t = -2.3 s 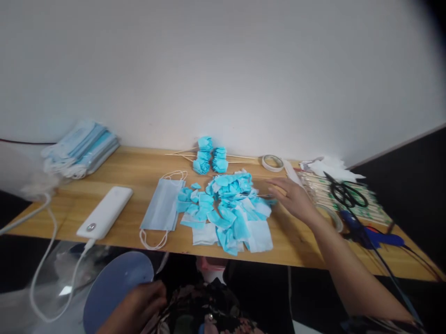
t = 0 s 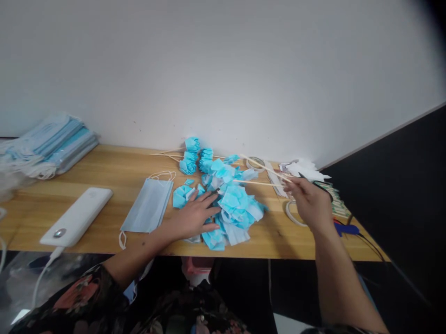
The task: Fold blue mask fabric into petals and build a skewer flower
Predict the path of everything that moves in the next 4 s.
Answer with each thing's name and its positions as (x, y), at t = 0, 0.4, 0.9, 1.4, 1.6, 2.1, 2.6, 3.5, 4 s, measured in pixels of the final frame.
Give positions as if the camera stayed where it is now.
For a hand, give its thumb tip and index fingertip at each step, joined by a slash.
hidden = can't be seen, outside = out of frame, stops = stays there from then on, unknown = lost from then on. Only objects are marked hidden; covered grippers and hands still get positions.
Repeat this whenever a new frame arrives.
pile of blue mask fabric pieces: (226, 204) (231, 206) (230, 212) (239, 210) stops
bare wooden skewers: (268, 176) (296, 177) (304, 195) (279, 187) (247, 164) (249, 169) (252, 168) (227, 139) (212, 156)
wooden skewer with blue fabric tip: (249, 199) (249, 199) (249, 199) (264, 207) (270, 211) (295, 181) (257, 163) (236, 141) (219, 152)
left hand: (217, 227)/(220, 211) (226, 209)/(225, 202) (255, 187)/(255, 190) (296, 191)/(292, 185) (260, 163)/(265, 169) (267, 157)/(270, 163) (269, 161)/(264, 167) (246, 134)/(240, 138) (230, 146)/(228, 149)
right hand: (288, 183)/(283, 184) (316, 192)/(311, 191) (337, 210)/(328, 211) (296, 207)/(281, 209) (278, 208)/(271, 206) (299, 178)/(298, 179) (265, 182)/(265, 166) (247, 176)/(243, 170) (240, 185)/(237, 176)

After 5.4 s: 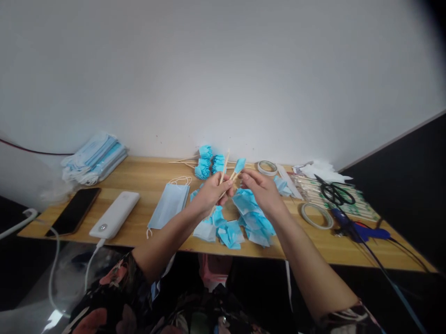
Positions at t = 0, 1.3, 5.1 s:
bare wooden skewers: (222, 179) (211, 192) (312, 195)
wooden skewer with blue fabric tip: (231, 180) (229, 196) (308, 188)
left hand: (237, 179)/(229, 182) (229, 185)/(226, 193) (109, 148)/(94, 156)
right hand: (241, 175)/(237, 175) (235, 179)/(234, 186) (289, 216)/(284, 216)

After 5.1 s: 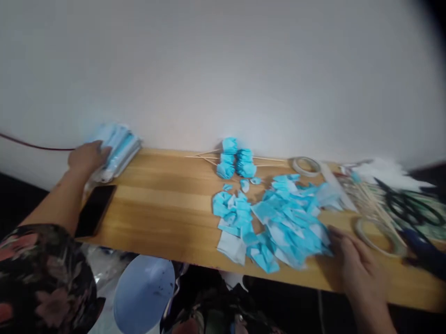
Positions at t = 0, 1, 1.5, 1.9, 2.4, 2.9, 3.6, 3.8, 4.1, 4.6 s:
pile of blue mask fabric pieces: (282, 221) (278, 223) (272, 222) (310, 233) (306, 232) stops
small blue fabric scrap: (256, 181) (256, 181) (256, 181) (256, 181) (253, 181) (275, 180) (251, 194) (250, 193) (252, 194) (254, 198)
left hand: (120, 143)/(106, 151) (272, 261)/(289, 228) (276, 281)/(292, 253) (320, 289)/(341, 267) (229, 202)/(229, 186) (259, 200)/(262, 193) (252, 194)/(244, 195) (250, 193)/(244, 194) (249, 193)/(244, 194) (252, 200)/(253, 199)
right hand: (346, 239)/(333, 235) (338, 185)/(325, 177) (270, 191)/(262, 183) (306, 192)/(297, 182) (261, 184)/(256, 182) (274, 185)/(273, 186) (258, 196)/(251, 185) (264, 191)/(255, 183) (258, 194)/(254, 192) (259, 195)/(256, 198)

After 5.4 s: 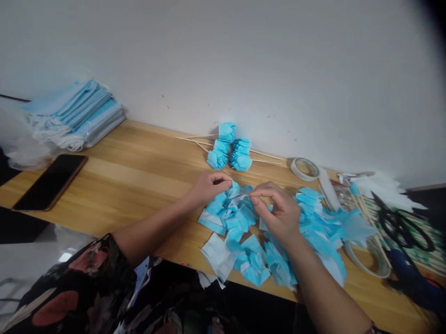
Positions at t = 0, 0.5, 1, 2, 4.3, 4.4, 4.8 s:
small blue fabric scrap: (241, 196) (245, 192) (232, 226) (196, 320) hidden hidden hidden
left hand: (233, 184)/(232, 189) (233, 178)/(230, 182) (228, 172)/(230, 177) (191, 314)/(187, 316) unknown
right hand: (252, 195)/(248, 199) (260, 188)/(253, 191) unknown

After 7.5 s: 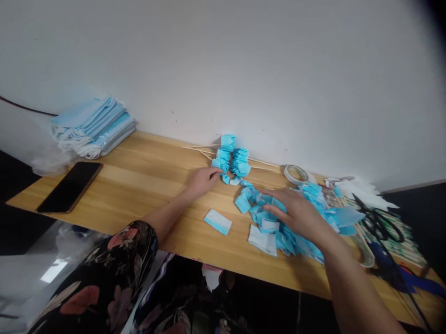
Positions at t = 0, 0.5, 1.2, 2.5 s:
pile of blue mask fabric pieces: (296, 221) (312, 222) stops
left hand: (216, 175)/(223, 174) (218, 182)/(226, 180) (231, 180)/(234, 190) (219, 164)/(220, 177)
right hand: (265, 204)/(260, 192) (238, 182)/(235, 182) (246, 192)/(243, 194) (242, 198)/(233, 189)

